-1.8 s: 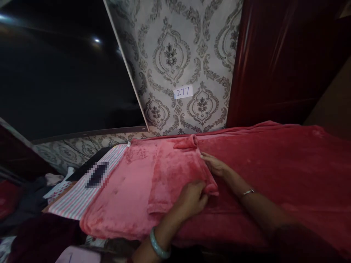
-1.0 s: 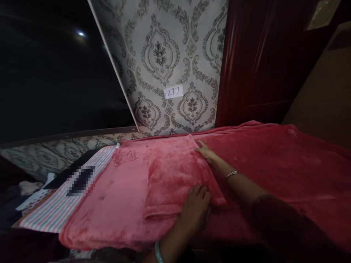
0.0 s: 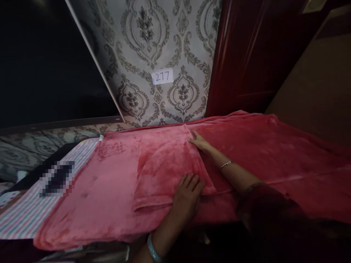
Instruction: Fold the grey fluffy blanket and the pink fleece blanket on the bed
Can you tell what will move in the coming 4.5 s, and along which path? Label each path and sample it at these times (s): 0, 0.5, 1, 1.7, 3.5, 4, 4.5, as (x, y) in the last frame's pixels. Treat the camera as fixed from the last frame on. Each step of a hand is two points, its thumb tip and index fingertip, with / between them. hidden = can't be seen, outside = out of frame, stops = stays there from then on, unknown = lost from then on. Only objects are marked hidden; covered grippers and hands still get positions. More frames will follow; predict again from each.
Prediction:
pink fleece blanket: (203, 161) (206, 159) (203, 159) (200, 166) (186, 166) (176, 162) (147, 164)
left hand: (196, 193)/(204, 183) (207, 201)/(212, 186) (150, 209)/(145, 185) (155, 203)/(144, 182) unknown
right hand: (187, 140)/(188, 131) (189, 146)/(191, 134) (195, 166)/(196, 147) (203, 163)/(198, 150) (144, 139)/(151, 138) (147, 141)/(148, 139) (132, 117)/(134, 115)

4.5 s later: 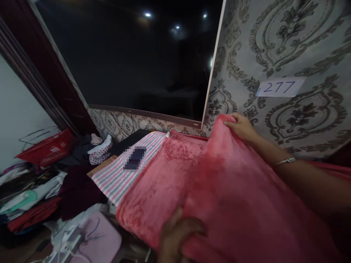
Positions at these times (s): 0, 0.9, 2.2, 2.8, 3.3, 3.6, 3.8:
pink fleece blanket: (252, 201) (225, 201) (260, 220) (268, 224) (268, 216) (245, 204) hidden
left hand: (178, 231)/(188, 220) (125, 203)/(129, 191) (193, 152)/(188, 143) (215, 171)/(214, 159) (228, 158)/(224, 148) (222, 149)/(219, 147) unknown
right hand: (221, 123)/(223, 121) (201, 143)/(198, 140) (205, 174)/(211, 162) (208, 250)/(199, 214) outside/(338, 254) outside outside

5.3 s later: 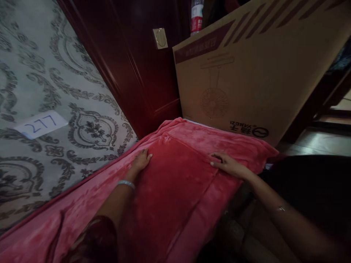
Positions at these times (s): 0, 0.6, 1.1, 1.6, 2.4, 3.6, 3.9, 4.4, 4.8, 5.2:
pink fleece blanket: (148, 201) (168, 183) (171, 185) (155, 193) (140, 209) (112, 234) (113, 248) (116, 240) (122, 228) (117, 228)
left hand: (150, 155)/(149, 150) (165, 133)/(164, 134) (167, 136)/(165, 136) (155, 139)/(154, 142) (162, 153)/(160, 145) (186, 229)/(190, 218) (150, 219)/(146, 195) (119, 202)/(115, 190) (107, 195)/(100, 191) (146, 159)/(147, 161)
right hand: (209, 162)/(207, 158) (210, 156)/(211, 160) (215, 160)/(214, 157) stops

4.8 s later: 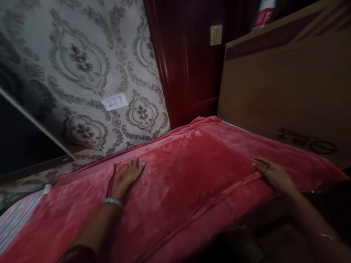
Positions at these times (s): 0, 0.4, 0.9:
pink fleece blanket: (151, 190) (152, 186) (148, 200)
left hand: (145, 162)/(139, 158) (180, 143)/(180, 144) unknown

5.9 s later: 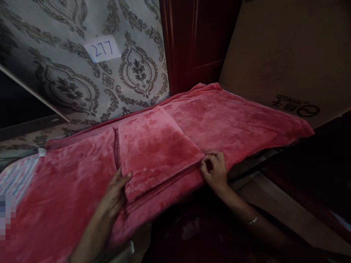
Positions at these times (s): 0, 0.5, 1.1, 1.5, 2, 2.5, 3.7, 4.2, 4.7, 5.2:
pink fleece blanket: (132, 164) (131, 162) (132, 161) (133, 162) (147, 156) (153, 155) (133, 167) (129, 171) stops
left hand: (128, 193)/(129, 178) (138, 172)/(132, 165) (130, 175)/(118, 158) (148, 128)/(149, 123) (161, 111)/(157, 112) (160, 111)/(160, 115) (144, 144)/(138, 133) (119, 150)/(122, 143) (121, 169)/(114, 165) (115, 164)/(116, 163)
right hand: (204, 160)/(202, 161) (208, 157)/(209, 161) (207, 158)/(208, 161) (198, 156)/(195, 147) (195, 157)/(193, 147) (199, 159)/(191, 151) (191, 150)/(185, 136) (175, 168)/(167, 157) (142, 167)/(132, 161) (141, 168)/(132, 162)

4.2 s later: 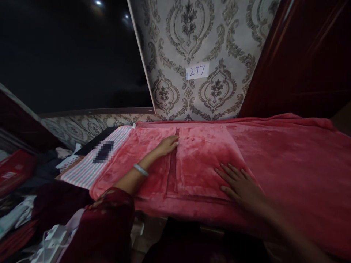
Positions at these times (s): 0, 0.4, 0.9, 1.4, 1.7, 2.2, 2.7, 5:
pink fleece blanket: (178, 162) (179, 161) (177, 162) (177, 162) (177, 163) (177, 161) (175, 160) (202, 165)
left hand: (178, 143)/(181, 138) (173, 157)/(169, 152) (170, 151)/(171, 151) unknown
right hand: (221, 185)/(215, 170) (190, 165)/(184, 156) (188, 165)/(183, 157) (188, 166)/(183, 157) (189, 166)/(183, 157) (183, 178)/(177, 163) (169, 170)/(166, 155) unknown

